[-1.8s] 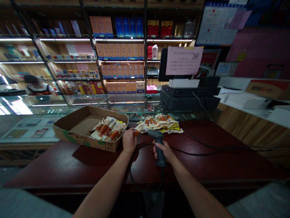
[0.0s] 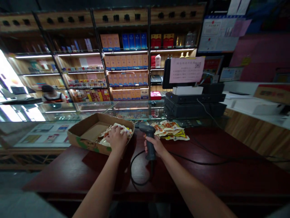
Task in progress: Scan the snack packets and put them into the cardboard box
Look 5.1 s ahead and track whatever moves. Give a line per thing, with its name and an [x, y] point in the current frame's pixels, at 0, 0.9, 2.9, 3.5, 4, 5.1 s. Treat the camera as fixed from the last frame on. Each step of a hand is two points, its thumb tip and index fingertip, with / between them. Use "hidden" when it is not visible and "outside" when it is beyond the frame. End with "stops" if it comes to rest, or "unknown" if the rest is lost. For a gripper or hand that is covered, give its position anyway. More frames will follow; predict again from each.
dark gray barcode scanner: [150, 140] [176, 144] [154, 136] [157, 136] [169, 139] [169, 139]
clear sausage snack packet: hidden [151, 129] [123, 124] [110, 128] stops
left hand: [125, 131]/[123, 129] [156, 132]/[153, 130] [121, 125]/[118, 125] [130, 126]/[124, 120] [150, 134]/[148, 131] [144, 132]/[144, 131]
right hand: [146, 137]/[146, 137] [173, 141]/[171, 140] [150, 133]/[149, 134] [153, 135]/[153, 136] [166, 137]/[165, 137] [166, 137]/[165, 137]

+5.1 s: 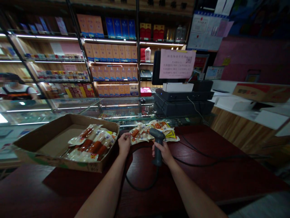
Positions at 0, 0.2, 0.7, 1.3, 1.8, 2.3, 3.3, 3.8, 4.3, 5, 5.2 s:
dark gray barcode scanner: [158, 144] [158, 144] [157, 145] [129, 147] [151, 144] [159, 145] [154, 151] [154, 151] [147, 147] [137, 150] [146, 147]
clear sausage snack packet: [135, 133] [135, 133] [136, 130] [88, 134] [85, 134] [85, 134] [85, 134] [85, 134] [85, 134] hidden hidden
clear sausage snack packet: hidden hidden hidden hidden hidden [142, 132] [144, 133] [144, 132] [119, 123] [93, 130] [89, 128]
left hand: [130, 135]/[131, 134] [130, 135]/[131, 134] [130, 135]/[131, 134] [79, 139]/[83, 136] [126, 137]/[126, 134] [143, 137]/[139, 140] [134, 135]/[134, 136] [133, 135]/[134, 136] [106, 129]/[108, 129] [110, 143]/[102, 131] [108, 132]/[96, 125]
right hand: [155, 142]/[154, 141] [155, 142]/[154, 142] [154, 143]/[153, 142] [124, 145]/[124, 143] [146, 143]/[146, 145] [155, 142]/[155, 142] [151, 151]/[149, 150] [151, 150]/[149, 149] [143, 146]/[142, 148] [133, 149]/[132, 149] [142, 145]/[142, 149]

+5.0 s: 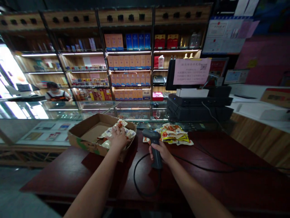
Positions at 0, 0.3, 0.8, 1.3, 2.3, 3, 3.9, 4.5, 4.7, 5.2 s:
dark gray barcode scanner: [155, 145] [162, 144] [171, 143] [170, 144] [169, 145] [165, 143] [165, 143] [168, 147] stops
clear sausage snack packet: [120, 126] [116, 124] [114, 125] [114, 125] hidden hidden hidden hidden hidden hidden
clear sausage snack packet: hidden [148, 134] [148, 134] [152, 134] [148, 134] [144, 128] [128, 140] stops
left hand: [130, 138]/[124, 128] [128, 130]/[118, 123] [135, 128]/[130, 122] [154, 137]/[147, 134] [148, 141]/[144, 139] [144, 133]/[141, 131] [148, 135]/[145, 131] [143, 138]/[143, 136] [146, 143]/[146, 138] [150, 142]/[151, 136]
right hand: [151, 144]/[150, 144] [158, 142]/[158, 146] [169, 142]/[167, 142] [167, 142]/[166, 144] [166, 143]/[165, 143] [162, 141]/[161, 142] [162, 141]/[161, 141] [165, 144]/[163, 144] stops

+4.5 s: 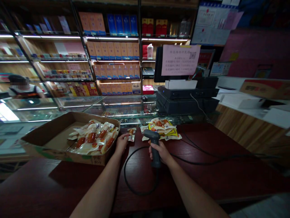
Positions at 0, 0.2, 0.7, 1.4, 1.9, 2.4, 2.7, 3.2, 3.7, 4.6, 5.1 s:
dark gray barcode scanner: [155, 146] [154, 146] [154, 146] [155, 146] [153, 148] [151, 149] [151, 150] [150, 147] [126, 149] [161, 143] [160, 145]
clear sausage snack packet: [131, 134] [132, 134] [131, 133] [129, 132] [136, 132] [137, 133] [137, 133] [131, 126] [83, 131] [88, 128] [88, 128]
left hand: [129, 137]/[130, 134] [132, 142]/[133, 136] [137, 141]/[138, 134] [127, 134]/[127, 132] [125, 132]/[130, 132] [126, 132]/[131, 132] [126, 132]/[133, 131] [117, 128]/[123, 127] [75, 135]/[70, 129] [149, 133]/[142, 133] [136, 139]/[133, 136]
right hand: [151, 143]/[150, 142] [151, 143]/[150, 143] [151, 143]/[149, 143] [151, 143]/[150, 142] [149, 147]/[148, 146] [148, 149]/[146, 148] [148, 149]/[146, 149] [147, 146]/[145, 145] [120, 150]/[118, 147] [159, 141]/[157, 140] [157, 143]/[154, 142]

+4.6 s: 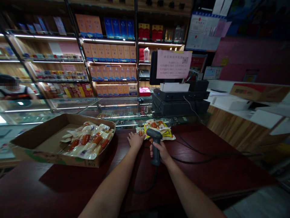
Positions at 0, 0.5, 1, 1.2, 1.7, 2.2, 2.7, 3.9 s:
dark gray barcode scanner: [155, 144] [154, 146] [154, 146] [154, 146] [153, 146] [133, 142] [138, 144] [158, 145]
clear sausage snack packet: [140, 133] [132, 134] [131, 138] [131, 138] [131, 136] [87, 128] [90, 132] [86, 139]
clear sausage snack packet: hidden hidden hidden hidden hidden [146, 128] [146, 128] [133, 134]
left hand: [145, 135]/[137, 134] [132, 140]/[128, 138] [130, 145]/[126, 141] [130, 145]/[127, 141] [131, 143]/[127, 140] [88, 135]/[83, 133] [101, 132]/[98, 126] [128, 136]/[125, 139]
right hand: [153, 142]/[151, 141] [151, 143]/[149, 142] [150, 144]/[149, 144] [151, 144]/[150, 144] [151, 143]/[149, 143] [128, 139]/[127, 137] [134, 142]/[133, 140] [155, 143]/[153, 142]

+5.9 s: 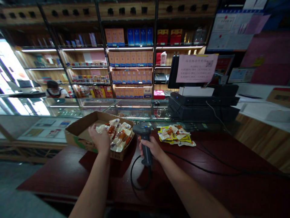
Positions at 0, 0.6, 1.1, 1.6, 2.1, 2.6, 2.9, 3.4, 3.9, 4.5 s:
dark gray barcode scanner: [145, 142] [178, 144] [177, 147] [176, 148] [176, 148] [174, 147] [160, 141] [148, 141] [173, 144] [181, 145]
clear sausage snack packet: [170, 131] [170, 131] [168, 129] [167, 131] [167, 131] [161, 127] [137, 120] [108, 127] [111, 126] [111, 126]
left hand: [106, 128]/[98, 123] [158, 135]/[158, 137] [161, 136]/[159, 137] [161, 137]/[158, 139] [160, 137]/[158, 139] [155, 133]/[153, 135] [131, 128]/[129, 131] [110, 130]/[101, 126] [153, 135]/[151, 130] [166, 137]/[165, 132]
right hand: [142, 140]/[140, 139] [175, 142]/[173, 142] [174, 144]/[171, 144] [172, 145]/[171, 146] [173, 145]/[171, 145] [171, 143]/[169, 143] [156, 137]/[154, 137] [144, 137]/[143, 137] [170, 142]/[168, 142] [178, 143]/[176, 142]

